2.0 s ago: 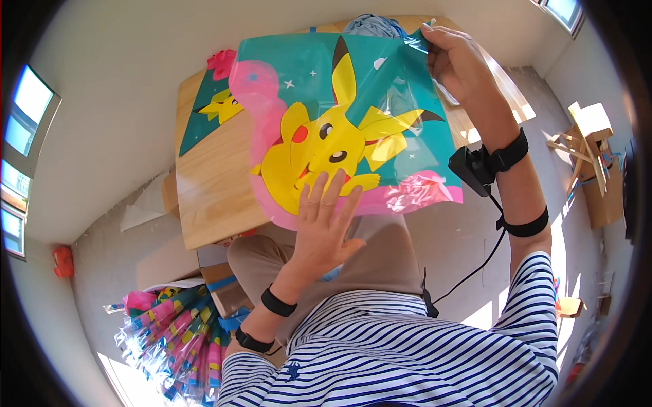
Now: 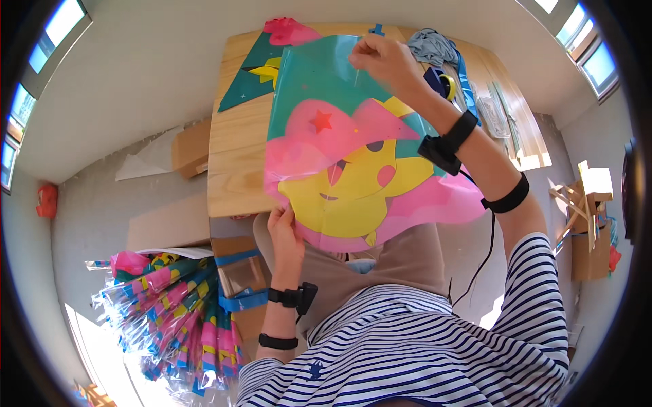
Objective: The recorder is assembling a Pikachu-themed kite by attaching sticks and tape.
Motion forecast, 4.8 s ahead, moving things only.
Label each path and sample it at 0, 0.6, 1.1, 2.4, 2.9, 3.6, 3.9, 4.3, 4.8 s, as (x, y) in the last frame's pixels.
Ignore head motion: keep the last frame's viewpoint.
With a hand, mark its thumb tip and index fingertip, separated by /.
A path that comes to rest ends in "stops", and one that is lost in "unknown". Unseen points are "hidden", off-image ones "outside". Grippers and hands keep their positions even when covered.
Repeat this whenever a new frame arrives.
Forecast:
Pikachu kite sheet: (351, 158) (327, 153) (314, 160) (308, 139) (311, 141) (311, 139) stops
thin stick with connector: hidden hidden hidden hidden hidden (428, 117) (426, 121) (375, 127) (378, 128)
left hand: (290, 204)/(291, 201) (246, 191)/(245, 194) (231, 171)/(223, 176) (199, 108)/(197, 110) (234, 117)/(224, 103) (320, 176)/(316, 145) (323, 171)/(322, 146) (372, 146)/(371, 138) (382, 142)/(382, 136)
right hand: (353, 55)/(358, 57) (361, 172)/(364, 150) unknown

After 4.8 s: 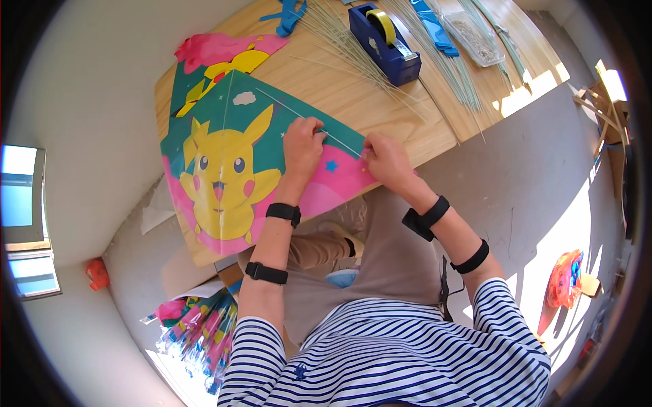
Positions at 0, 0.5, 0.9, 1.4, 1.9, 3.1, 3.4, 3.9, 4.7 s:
thin stick with connector: (308, 121) (315, 126) (319, 125) (327, 125) (338, 128) (336, 129) (339, 127) (334, 130) (331, 134)
left hand: (321, 134)/(318, 127) (321, 133)/(321, 126) (324, 130)/(323, 125) (330, 129)/(331, 125) (341, 133)/(342, 128) (340, 138)/(334, 132) (344, 134)/(345, 128) (326, 131)/(323, 126) (318, 133)/(315, 128)
right hand: (369, 152)/(368, 149) (402, 167)/(405, 162) (403, 167)/(404, 163) (408, 165)/(404, 161) (408, 165)/(405, 160) (398, 164)/(404, 162) stops

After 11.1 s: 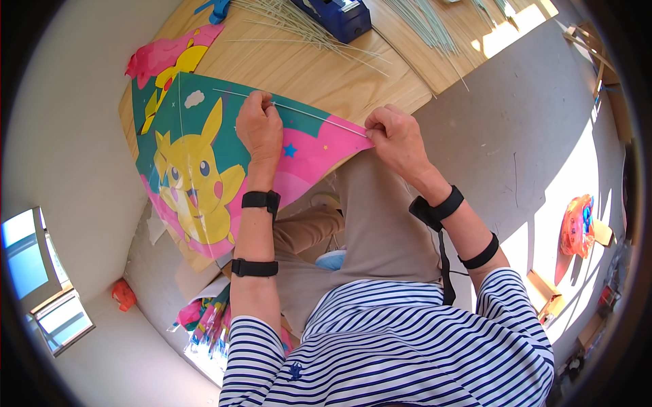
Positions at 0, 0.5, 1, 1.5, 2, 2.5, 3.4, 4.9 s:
thin pale stick: hidden hidden hidden hidden hidden hidden (320, 11) (245, 165)
left hand: (268, 106)/(268, 100) (267, 106)/(269, 99) (267, 106)/(268, 99) (268, 106)/(268, 100) (270, 108)/(269, 103) (265, 132)/(261, 128) (263, 225)/(259, 222) (195, 194)/(197, 172)
right hand: (375, 129)/(373, 128) (375, 129)/(373, 128) (375, 128)/(373, 127) (375, 128)/(373, 127) (375, 130)/(375, 129) (380, 127)/(379, 124) (384, 52)/(383, 50) (407, 206)/(400, 207)

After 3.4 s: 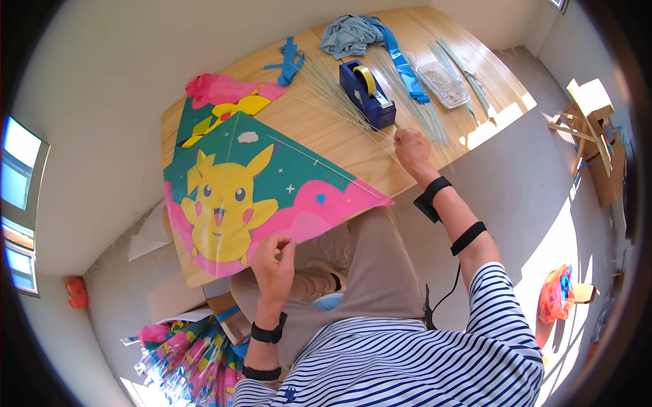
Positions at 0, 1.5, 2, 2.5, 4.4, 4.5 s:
thin pale stick: (362, 103) (314, 180) (302, 191) (290, 196) (271, 225) (272, 224)
left hand: (290, 245)/(288, 241) (280, 182)/(285, 170) (278, 193)/(279, 185) (276, 196)/(275, 195) (280, 234)/(283, 235) (281, 234)/(284, 234)
right hand: (398, 142)/(398, 141) (406, 241)/(402, 241) (400, 253)/(394, 252) (387, 251)/(385, 250) (383, 98)/(387, 103) (384, 97)/(388, 102)

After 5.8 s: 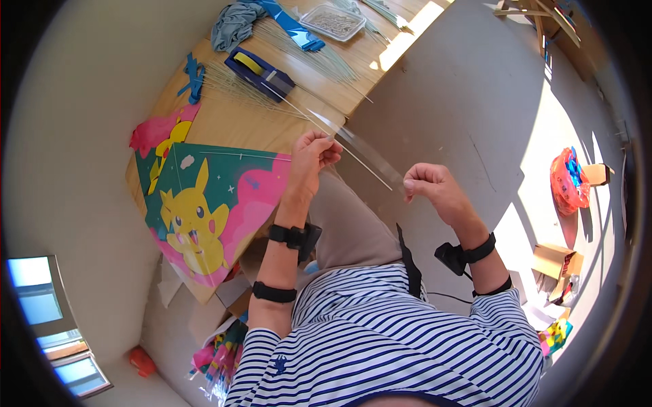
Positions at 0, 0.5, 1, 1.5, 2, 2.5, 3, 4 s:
thin pale stick: (328, 135) (331, 132) (319, 124) (343, 139) (287, 128) (267, 106) hidden hidden
left hand: (330, 138)/(330, 140) (334, 136)/(334, 139) (323, 132)/(324, 134) (347, 145)/(349, 149) (290, 133)/(291, 133) (251, 97)/(249, 96) (279, 85)/(281, 87) (270, 82)/(264, 79)
right hand: (407, 183)/(407, 189) (411, 182)/(411, 189) (425, 185)/(425, 191) (418, 189)/(419, 195) (423, 188)/(424, 193) (426, 194)/(426, 194) (424, 193)/(424, 191) (423, 201)/(423, 198)

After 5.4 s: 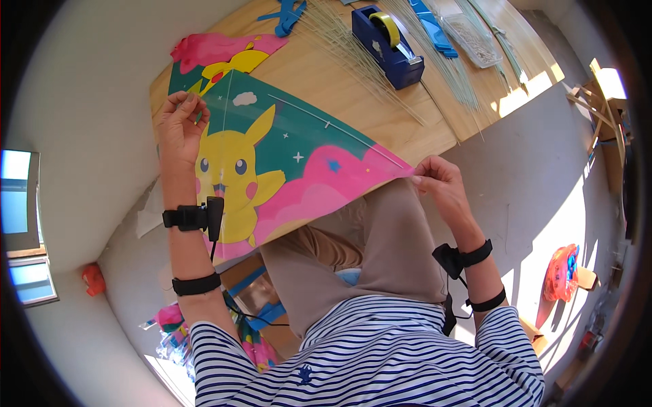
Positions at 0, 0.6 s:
strip of clear tape: (311, 134) (329, 126)
left hand: (192, 97)/(186, 96) (231, 82)/(226, 80)
right hand: (416, 178)/(419, 177) (417, 170)/(418, 164)

